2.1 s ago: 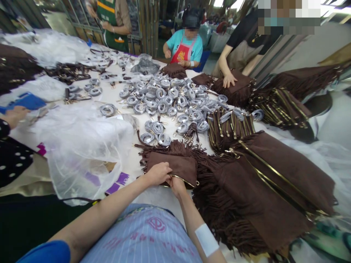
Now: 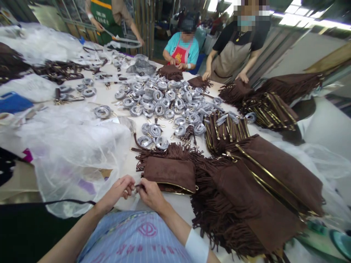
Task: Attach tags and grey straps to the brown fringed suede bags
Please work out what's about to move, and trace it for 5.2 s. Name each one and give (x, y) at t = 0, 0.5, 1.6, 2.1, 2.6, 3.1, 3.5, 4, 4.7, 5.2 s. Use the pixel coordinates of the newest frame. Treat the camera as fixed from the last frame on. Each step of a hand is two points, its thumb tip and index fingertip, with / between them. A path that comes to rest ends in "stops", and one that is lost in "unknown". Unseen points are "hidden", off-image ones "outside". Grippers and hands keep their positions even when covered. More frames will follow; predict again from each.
kraft paper tag with string: hidden hidden (104, 175) (104, 177) (103, 188) (160, 214) (179, 220) (185, 200) (189, 201) (191, 204)
left hand: (134, 181)/(134, 188) (145, 191)/(142, 200) (102, 176)/(106, 176) (105, 176)/(106, 176) (109, 192)/(111, 192) (153, 205)/(153, 202) (169, 181)/(168, 179) (185, 195)/(187, 184) (180, 187)/(186, 188) (177, 189)/(185, 190)
right hand: (138, 191)/(137, 191) (145, 185)/(143, 187) unknown

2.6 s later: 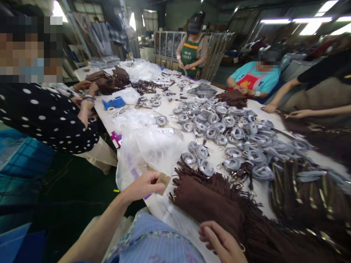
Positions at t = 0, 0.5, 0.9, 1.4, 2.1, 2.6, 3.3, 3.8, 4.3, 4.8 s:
kraft paper tag with string: (162, 183) (203, 243) outside (235, 251) (233, 257) outside outside (249, 261) (247, 260) outside
left hand: (167, 189)/(166, 190) (198, 228)/(197, 224) (219, 213)/(217, 210) (235, 245)/(238, 232) (222, 229)/(230, 236) (218, 229)/(229, 237) (238, 232)/(236, 236) (247, 229)/(246, 233) (242, 242)/(239, 243) (241, 230)/(239, 231)
right hand: (203, 223)/(194, 226) (207, 227)/(198, 221) (221, 244)/(212, 242) (236, 246)/(223, 235) (248, 253)/(234, 250) (243, 253)/(233, 249) (243, 251)/(236, 243) (248, 240)/(238, 236) (253, 242)/(242, 243) (260, 253)/(247, 250)

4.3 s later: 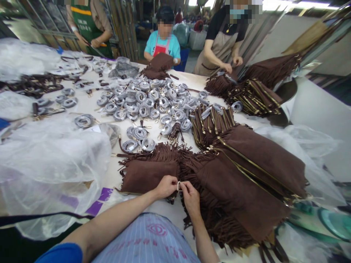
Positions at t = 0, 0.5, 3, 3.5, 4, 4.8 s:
brown fringed suede bag: (150, 175) (150, 174) (261, 188) (224, 178) stops
brown fringed suede bag: hidden hidden (150, 174) (150, 174) (153, 174) (141, 174)
kraft paper tag with string: (183, 197) (187, 208) hidden hidden hidden hidden
left hand: (179, 187)/(177, 190) (173, 181)/(173, 183) (118, 167)/(121, 163) (117, 182)/(122, 181) (141, 181)/(139, 176) (121, 167)/(118, 170)
right hand: (182, 183)/(179, 188) (185, 188)/(181, 191) (272, 169)/(266, 162) unknown

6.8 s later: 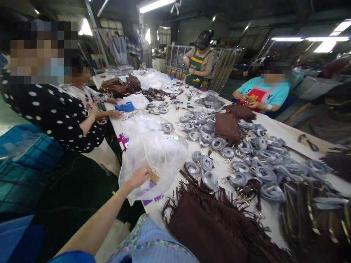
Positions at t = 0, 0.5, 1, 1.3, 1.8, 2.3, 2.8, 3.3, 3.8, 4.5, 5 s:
brown fringed suede bag: (206, 226) (206, 226) (206, 226) (206, 226) (206, 226) (204, 224) (199, 217) (201, 220) (203, 222) (205, 222) (207, 223)
kraft paper tag with string: (154, 177) (153, 177) (173, 198) (205, 241) outside outside outside outside outside hidden hidden
left hand: (150, 179)/(151, 182) (156, 180)/(156, 175) (174, 206)/(180, 199) (199, 241)/(208, 240) outside/(206, 259) outside outside (219, 256)/outside (219, 258)/outside (221, 260)/outside outside

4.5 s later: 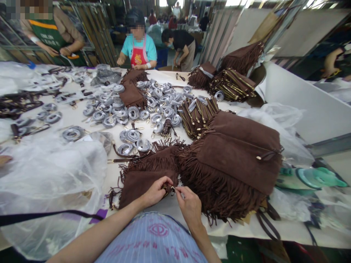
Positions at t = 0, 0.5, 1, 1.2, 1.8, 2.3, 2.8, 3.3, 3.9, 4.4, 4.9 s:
kraft paper tag with string: hidden hidden (180, 198) (179, 198) (178, 197) (177, 196) (176, 191) (178, 188) (178, 188) (176, 187) (179, 190)
left hand: (164, 193)/(172, 187) (167, 194)/(173, 190) (171, 179)/(170, 184) (176, 180)/(175, 185) (175, 187)/(175, 189) (174, 181)/(170, 184) (170, 188)/(169, 185) (171, 193)/(174, 176) (173, 196)/(182, 186) (171, 198)/(185, 189) (170, 187)/(176, 183)
right hand: (177, 191)/(173, 190) (175, 191)/(173, 186) (179, 190)/(175, 188) (175, 190)/(173, 192) (176, 190)/(174, 195) (178, 189)/(178, 192) (181, 192)/(182, 188) (182, 188)/(185, 188) (178, 188)/(179, 188) (181, 189)/(183, 187) (183, 190)/(182, 189)

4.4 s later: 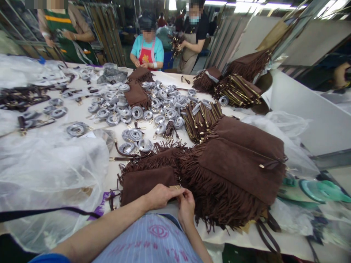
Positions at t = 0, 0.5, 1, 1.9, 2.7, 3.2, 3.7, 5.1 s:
coiled grey strap: (145, 146) (145, 146) (145, 146) (145, 146) (151, 174) stops
left hand: (170, 199)/(185, 192) (169, 189)/(176, 185) (159, 179)/(165, 167) (133, 204)/(142, 190) (131, 202)/(137, 190) (131, 202)/(137, 190) (132, 201)/(137, 191) (150, 224)/(158, 220)
right hand: (180, 192)/(182, 190) (183, 193)/(182, 192) (176, 199)/(172, 195) (152, 167)/(152, 169) (155, 181)/(152, 176) (137, 216)/(139, 218) (140, 216)/(143, 219) (182, 231)/(187, 243)

